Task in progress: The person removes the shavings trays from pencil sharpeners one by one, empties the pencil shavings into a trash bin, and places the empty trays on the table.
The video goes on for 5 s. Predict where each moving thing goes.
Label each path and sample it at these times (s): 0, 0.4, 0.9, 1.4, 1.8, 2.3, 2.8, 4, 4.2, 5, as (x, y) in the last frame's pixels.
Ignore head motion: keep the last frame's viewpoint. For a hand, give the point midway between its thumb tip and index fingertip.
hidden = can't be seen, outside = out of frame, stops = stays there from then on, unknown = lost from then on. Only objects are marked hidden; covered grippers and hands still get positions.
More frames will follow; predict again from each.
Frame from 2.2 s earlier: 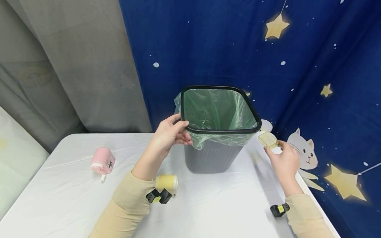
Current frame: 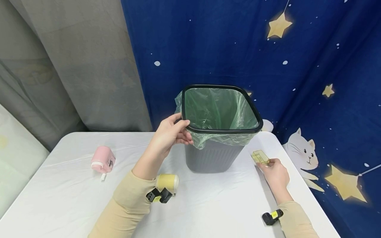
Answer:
right hand: (262, 164) (262, 164) (262, 164) (262, 164) (262, 165) (263, 166) (264, 167) (260, 162) (260, 161) (253, 165)

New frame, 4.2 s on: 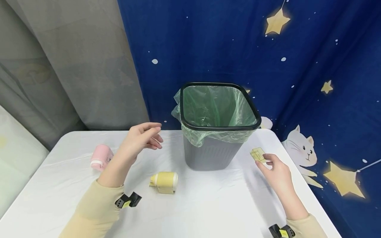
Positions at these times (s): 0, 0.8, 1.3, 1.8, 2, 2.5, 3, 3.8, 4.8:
left hand: (157, 127) (130, 137) (113, 145) (103, 150) (101, 152) (96, 152) (94, 154) (93, 157) (94, 157)
right hand: (259, 158) (252, 162) (238, 171) (225, 178) (220, 180) (212, 183) (204, 185) (194, 186) (191, 178)

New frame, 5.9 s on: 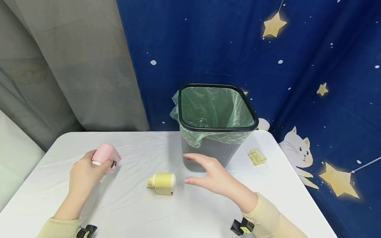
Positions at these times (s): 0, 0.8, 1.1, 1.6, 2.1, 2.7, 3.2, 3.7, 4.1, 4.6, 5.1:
pink pencil sharpener: (107, 157) (115, 157) (117, 158) (122, 161) (129, 165) (137, 170) (143, 174) (147, 177) (150, 180) (153, 185) (155, 190)
left hand: (97, 157) (106, 157) (109, 157) (113, 160) (123, 163) (132, 169) (138, 174) (144, 179) (147, 181) (150, 186) (154, 191)
right hand: (181, 168) (177, 162) (176, 160) (175, 160) (173, 160) (171, 165) (168, 169) (165, 174) (163, 181) (161, 186) (163, 192)

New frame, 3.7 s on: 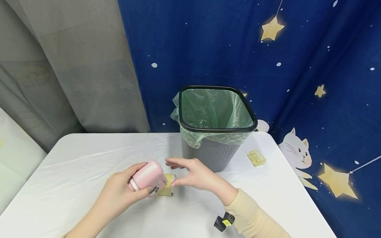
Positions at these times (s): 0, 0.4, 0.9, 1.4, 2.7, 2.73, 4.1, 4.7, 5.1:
pink pencil sharpener: (148, 177) (151, 180) (153, 185) (156, 190) (163, 201) (162, 201) (152, 200) (156, 204) (157, 207)
clear pink shavings tray: hidden hidden (167, 190) (170, 191) (178, 204) (178, 204) (193, 194) (198, 189) (200, 187)
left hand: (145, 178) (148, 181) (151, 186) (154, 190) (164, 203) (164, 204) (153, 203) (156, 206) (156, 209)
right hand: (165, 174) (163, 181) (162, 186) (164, 191) (172, 207) (172, 207) (195, 197) (200, 192) (202, 191)

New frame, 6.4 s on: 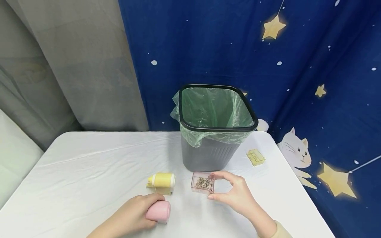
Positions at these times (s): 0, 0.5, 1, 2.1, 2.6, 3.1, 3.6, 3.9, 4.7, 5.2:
clear pink shavings tray: (203, 182) (205, 181) (209, 177) (222, 162) (230, 149) (234, 137) (238, 126) (239, 121) stops
left hand: (156, 214) (158, 212) (160, 208) (161, 155) (159, 141) (159, 129) (165, 120) (170, 118) (179, 116) (179, 116)
right hand: (205, 186) (208, 184) (212, 180) (226, 167) (234, 155) (238, 142) (242, 131) (243, 126) stops

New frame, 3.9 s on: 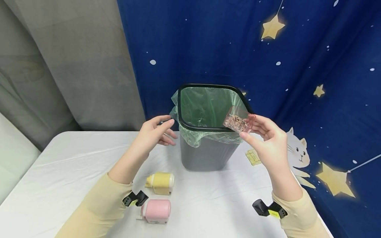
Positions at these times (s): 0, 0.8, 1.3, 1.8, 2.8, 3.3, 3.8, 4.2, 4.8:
clear pink shavings tray: (238, 121) (237, 120) (239, 120) (240, 112) (241, 95) (240, 91) (236, 90) stops
left hand: (169, 118) (178, 116) stops
right hand: (243, 125) (242, 124) (244, 123) (243, 115) (244, 97) (244, 93) (240, 91) (241, 87) (241, 86)

